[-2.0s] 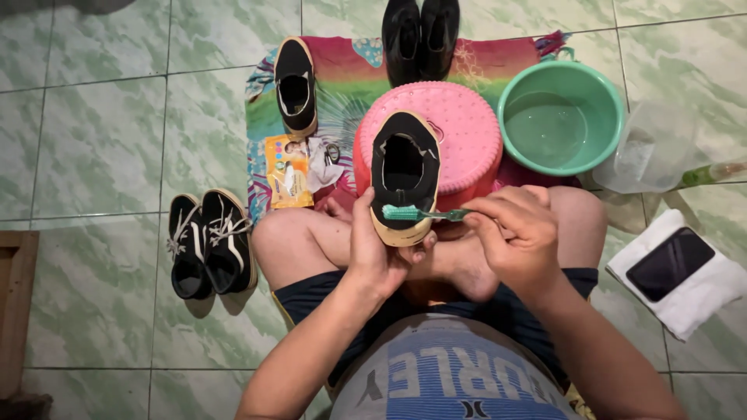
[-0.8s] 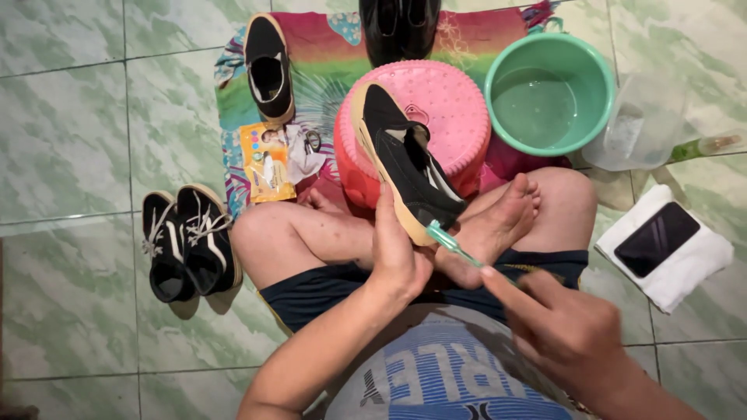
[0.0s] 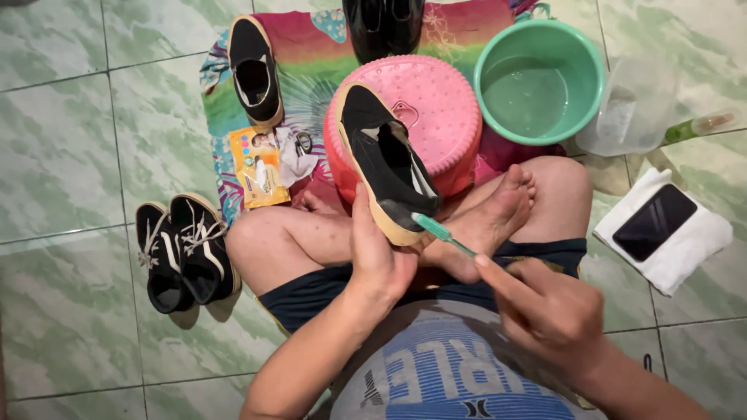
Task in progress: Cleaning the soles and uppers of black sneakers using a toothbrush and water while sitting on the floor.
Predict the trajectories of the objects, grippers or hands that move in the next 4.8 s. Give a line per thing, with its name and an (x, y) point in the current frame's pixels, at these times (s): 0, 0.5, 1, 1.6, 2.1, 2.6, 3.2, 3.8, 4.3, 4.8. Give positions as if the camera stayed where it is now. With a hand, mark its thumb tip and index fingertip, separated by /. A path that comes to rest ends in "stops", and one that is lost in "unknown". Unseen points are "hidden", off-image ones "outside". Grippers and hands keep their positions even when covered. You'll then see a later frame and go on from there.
black slip-on sneaker: (386, 165) (371, 166) (368, 172) (361, 171) (364, 173) (370, 169) (367, 172) (373, 173) stops
green toothbrush: (460, 247) (443, 250) (436, 240) (402, 229) (425, 209) (397, 227) (419, 209) (420, 210) (421, 212) (403, 228)
left hand: (362, 185)/(403, 177) (345, 187)/(395, 186) (333, 190)/(383, 189) (323, 193)/(378, 193) (315, 191)/(379, 200) (340, 192)/(394, 195) (335, 193)/(380, 201) (331, 196)/(380, 204) (343, 194)/(379, 206) (333, 190)/(394, 199)
right hand: (507, 277)/(481, 260) (489, 270)/(456, 261) (474, 270)/(446, 251) (447, 251)/(422, 225) (456, 214)/(437, 200) (440, 252)/(403, 220) (433, 205)/(424, 201) (440, 205)/(428, 206) (453, 221)/(431, 205) (449, 263)/(416, 219)

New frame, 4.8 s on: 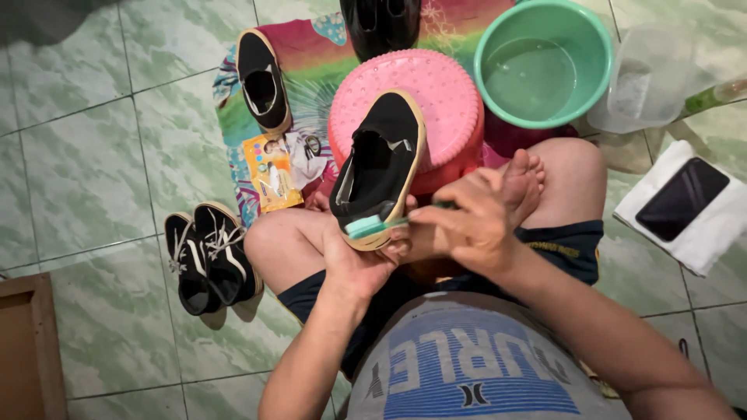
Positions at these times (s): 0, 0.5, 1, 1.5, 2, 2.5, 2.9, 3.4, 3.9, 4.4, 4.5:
black slip-on sneaker: (378, 169) (383, 168) (388, 167) (380, 171) (380, 170) (376, 173) (376, 175) (388, 171) (399, 163) (401, 158) (405, 158)
green toothbrush: (404, 220) (428, 218) (432, 226) (454, 209) (421, 225) (438, 198) (449, 194) (423, 227) (464, 244) (469, 252) (457, 235)
left hand: (338, 189)/(398, 193) (350, 185)/(399, 188) (356, 184)/(403, 188) (345, 195)/(388, 197) (352, 193)/(392, 194) (338, 198)/(392, 201) (349, 204)/(393, 207) (364, 188)/(400, 196) (376, 185)/(418, 185) (382, 185)/(417, 195) (388, 184)/(425, 210)
right hand: (451, 251)/(418, 211) (456, 226)/(444, 218) (482, 226)/(447, 232) (486, 202)/(468, 204) (446, 218)/(434, 220) (462, 198)/(446, 191) (482, 202)/(460, 186) (451, 218)/(432, 224) (528, 268)/(486, 251) (541, 284)/(487, 258) (520, 262)/(470, 243)

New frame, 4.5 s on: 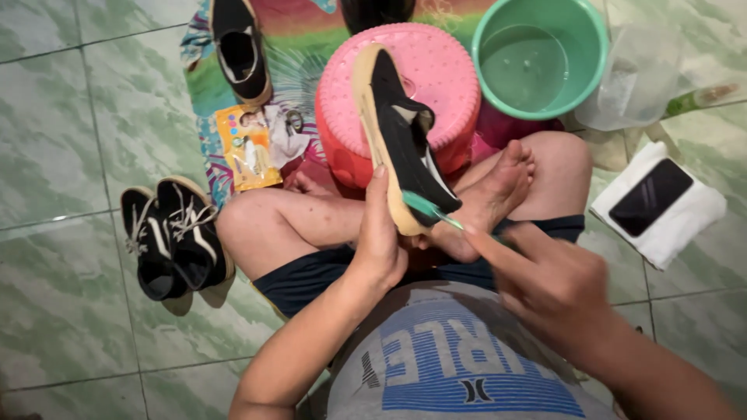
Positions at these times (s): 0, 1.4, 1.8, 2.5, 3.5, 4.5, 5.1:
black slip-on sneaker: (400, 139) (376, 148) (372, 151) (370, 156) (360, 147) (369, 150) (390, 148)
green toothbrush: (454, 223) (430, 211) (447, 201) (534, 78) (591, 90) (434, 159) (429, 195)
left hand: (380, 166)/(418, 195) (340, 166)/(393, 181) (339, 174)/(387, 184) (301, 184)/(362, 164) (300, 172)/(357, 151) (308, 171)/(352, 170) (343, 176)/(393, 168)
right hand: (516, 253)/(469, 232) (458, 206)/(441, 210) (487, 180)/(479, 170) (543, 95)/(538, 81) (585, 108)/(590, 81) (465, 152)/(452, 148) (462, 185)/(445, 179)

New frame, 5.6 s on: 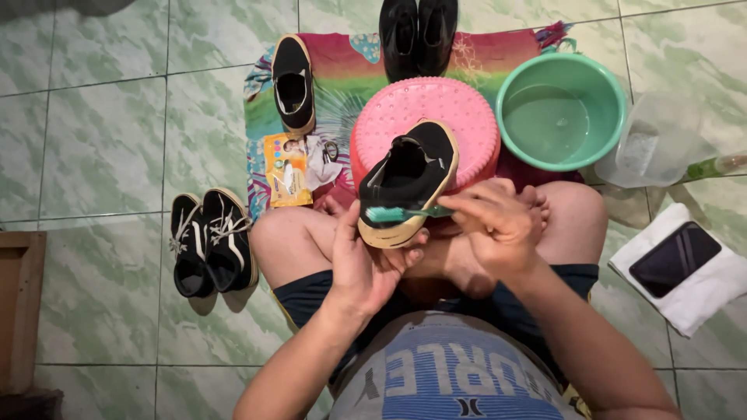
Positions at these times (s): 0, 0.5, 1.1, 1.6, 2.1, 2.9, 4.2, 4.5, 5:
black slip-on sneaker: (409, 183) (418, 185) (423, 182) (427, 185) (443, 185) (447, 189) (424, 182) (412, 184) (412, 183)
green toothbrush: (423, 212) (446, 218) (470, 246) (465, 226) (510, 268) (514, 279) (485, 241) (476, 235) (445, 224)
left hand: (358, 203)/(394, 208) (374, 200)/(406, 191) (392, 201)/(380, 171) (391, 200)/(389, 172) (421, 205)/(402, 173) (424, 219)/(414, 184) (388, 196)/(431, 200) (369, 206)/(418, 206) (363, 195)/(401, 207)
right hand: (456, 208)/(443, 198) (487, 219)/(473, 219) (548, 261)/(495, 246) (549, 256)/(494, 228) (592, 307)/(541, 272) (584, 325)/(545, 283) (540, 262)/(519, 244) (530, 246)/(510, 240) (481, 229)/(470, 214)

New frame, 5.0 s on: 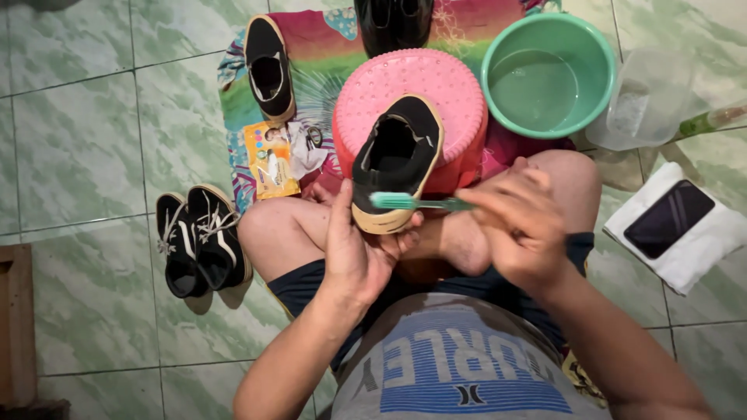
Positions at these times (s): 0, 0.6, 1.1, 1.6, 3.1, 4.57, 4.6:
green toothbrush: (433, 204) (434, 192) (408, 186) (392, 189) (412, 206) (423, 221) (421, 223)
left hand: (347, 180)/(387, 190) (331, 181)/(371, 192) (331, 173)/(371, 184) (330, 173)/(372, 184) (334, 184)/(379, 182) (354, 194)/(395, 206) (355, 194)/(396, 205)
right hand: (471, 206)/(459, 191) (469, 187)/(455, 180) (438, 173)/(428, 172) (424, 165)/(414, 170) (448, 212)/(437, 199) (468, 210)/(448, 205) (458, 211)/(440, 209)

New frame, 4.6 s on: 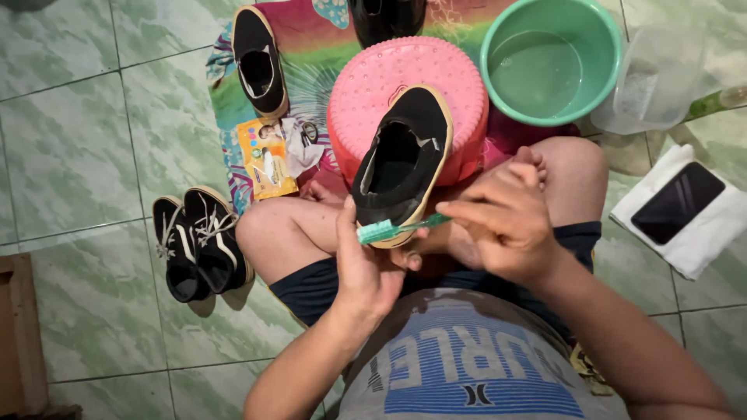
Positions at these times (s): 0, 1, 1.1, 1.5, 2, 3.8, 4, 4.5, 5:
black slip-on sneaker: (402, 163) (395, 154) (395, 158) (414, 156) (422, 146) (379, 134) (368, 136) stops
green toothbrush: (419, 224) (499, 205) (500, 204) (459, 229) (479, 236) (407, 191) (411, 205) (423, 196) (419, 188)
left hand: (350, 194)/(393, 204) (428, 198)/(355, 144) (435, 200)/(355, 147) (436, 207)/(379, 156) (421, 216)/(398, 165) (410, 182)/(339, 135) (398, 183)/(327, 130) (403, 183)/(330, 136) (400, 184)/(329, 138)
right hand: (457, 210)/(439, 209) (532, 258)/(524, 223) (535, 248)/(525, 221) (527, 282)/(486, 252) (558, 291)/(504, 261) (454, 225)/(425, 208) (455, 226)/(426, 217) (469, 216)/(440, 210) (458, 201)/(440, 192)

